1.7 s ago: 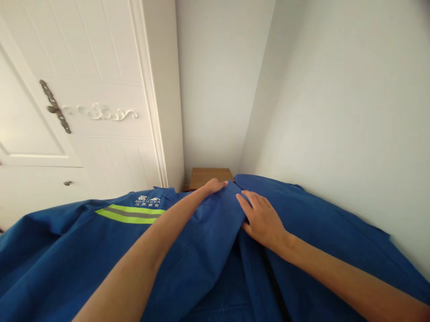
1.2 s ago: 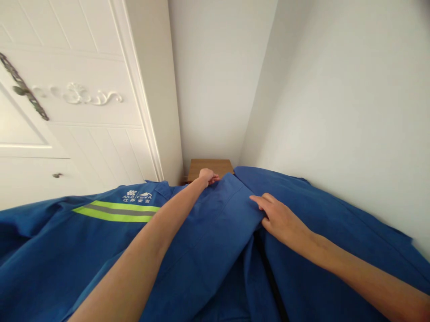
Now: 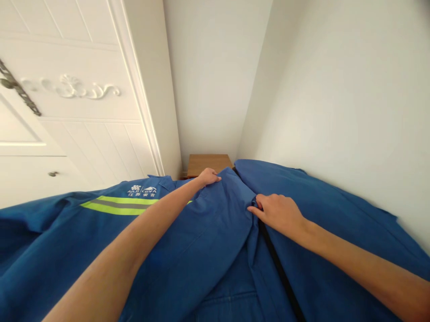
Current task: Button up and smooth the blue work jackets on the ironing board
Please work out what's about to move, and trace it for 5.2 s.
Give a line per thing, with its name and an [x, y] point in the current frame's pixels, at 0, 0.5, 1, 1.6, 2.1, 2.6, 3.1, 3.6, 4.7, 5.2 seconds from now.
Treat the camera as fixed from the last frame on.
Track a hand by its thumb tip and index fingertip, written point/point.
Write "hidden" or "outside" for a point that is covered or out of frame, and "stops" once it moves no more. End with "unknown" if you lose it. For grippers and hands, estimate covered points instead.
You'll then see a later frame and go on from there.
blue work jacket with reflective stripes: [171, 255] [172, 259] [155, 281] [148, 311] [149, 304] outside outside outside [154, 294] outside
left hand: [221, 178]/[217, 180] [214, 176]/[209, 177] outside/[207, 242] [122, 281]/[123, 289] [161, 312]/[160, 279] outside outside unknown
right hand: [251, 208]/[260, 209] [265, 202]/[259, 197] [245, 237]/[240, 236] [253, 207]/[252, 203] [253, 206]/[256, 207] [227, 239]/[219, 230] [238, 250]/[237, 250] [255, 252]/[245, 251] [214, 195]/[218, 184] outside/[171, 283]

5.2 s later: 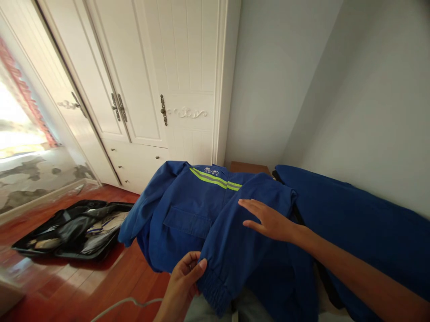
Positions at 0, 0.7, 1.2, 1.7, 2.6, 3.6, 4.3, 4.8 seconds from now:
blue work jacket with reflective stripes: [218, 224] [221, 224] [220, 220] [219, 224] [208, 225] [211, 225] [215, 225] [218, 224]
left hand: [205, 258]/[204, 259] [227, 238]/[224, 220] [236, 235]/[228, 215] [142, 205]/[132, 205] [107, 180]/[111, 179] [212, 176]/[224, 158] [188, 188]/[192, 180] [176, 184]/[183, 176]
right hand: [244, 224]/[236, 203] [244, 199]/[242, 184] [257, 182]/[262, 181] [258, 180]/[261, 175] [183, 176]/[184, 178] unknown

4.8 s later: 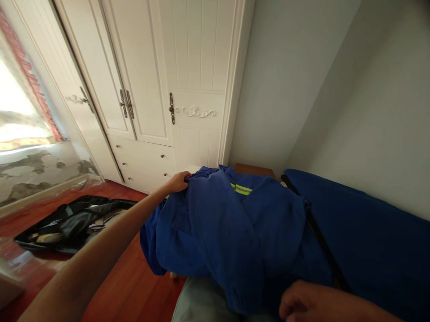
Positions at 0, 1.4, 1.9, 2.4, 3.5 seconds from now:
blue work jacket with reflective stripes: [227, 228] [231, 222] [226, 221] [232, 225] [237, 230]
left hand: [185, 184]/[192, 176] [183, 181]/[183, 177] [203, 176]/[204, 168] [246, 223]/[244, 207] [226, 263]/[218, 257]

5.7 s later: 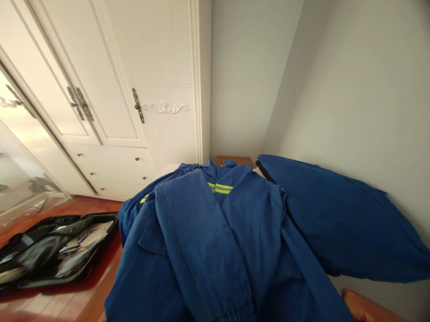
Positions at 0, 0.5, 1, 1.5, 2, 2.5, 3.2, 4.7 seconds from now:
blue work jacket with reflective stripes: hidden [217, 236] [212, 226] [213, 223] [211, 219] [214, 216] [213, 221] [214, 220]

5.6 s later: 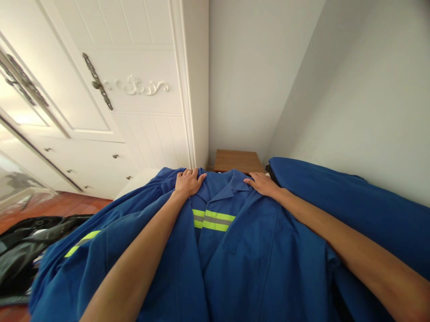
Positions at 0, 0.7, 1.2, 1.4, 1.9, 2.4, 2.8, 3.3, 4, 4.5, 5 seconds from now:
blue work jacket with reflective stripes: [202, 268] [202, 273] [201, 272] [202, 271] [202, 261] [201, 266] [199, 265] [196, 267] [200, 268] [200, 272] outside
left hand: [205, 174]/[198, 170] [235, 198]/[236, 186] [233, 195]/[234, 187] [231, 183]/[232, 186] [246, 179]/[245, 175] [246, 178]/[243, 176] [247, 178]/[243, 175] [247, 178]/[242, 176] [247, 179]/[242, 175] [245, 178]/[239, 176] [230, 189]/[230, 183]
right hand: [244, 179]/[247, 178] [285, 252]/[272, 235] [319, 243]/[318, 256] [305, 234]/[305, 242] [261, 187]/[261, 185] unknown

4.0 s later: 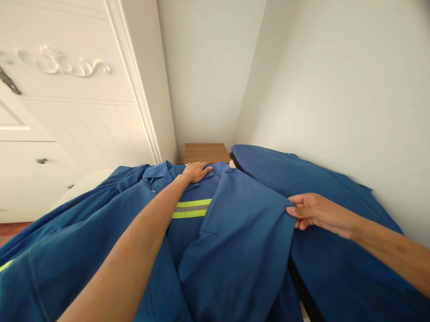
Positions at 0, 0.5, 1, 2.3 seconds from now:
blue work jacket with reflective stripes: [171, 259] [174, 265] [171, 307] outside
left hand: [213, 167]/[209, 165] [211, 167]/[206, 166] [192, 177]/[193, 172] outside
right hand: [285, 217]/[283, 214] [294, 216]/[292, 197] [200, 275]/[196, 232] outside

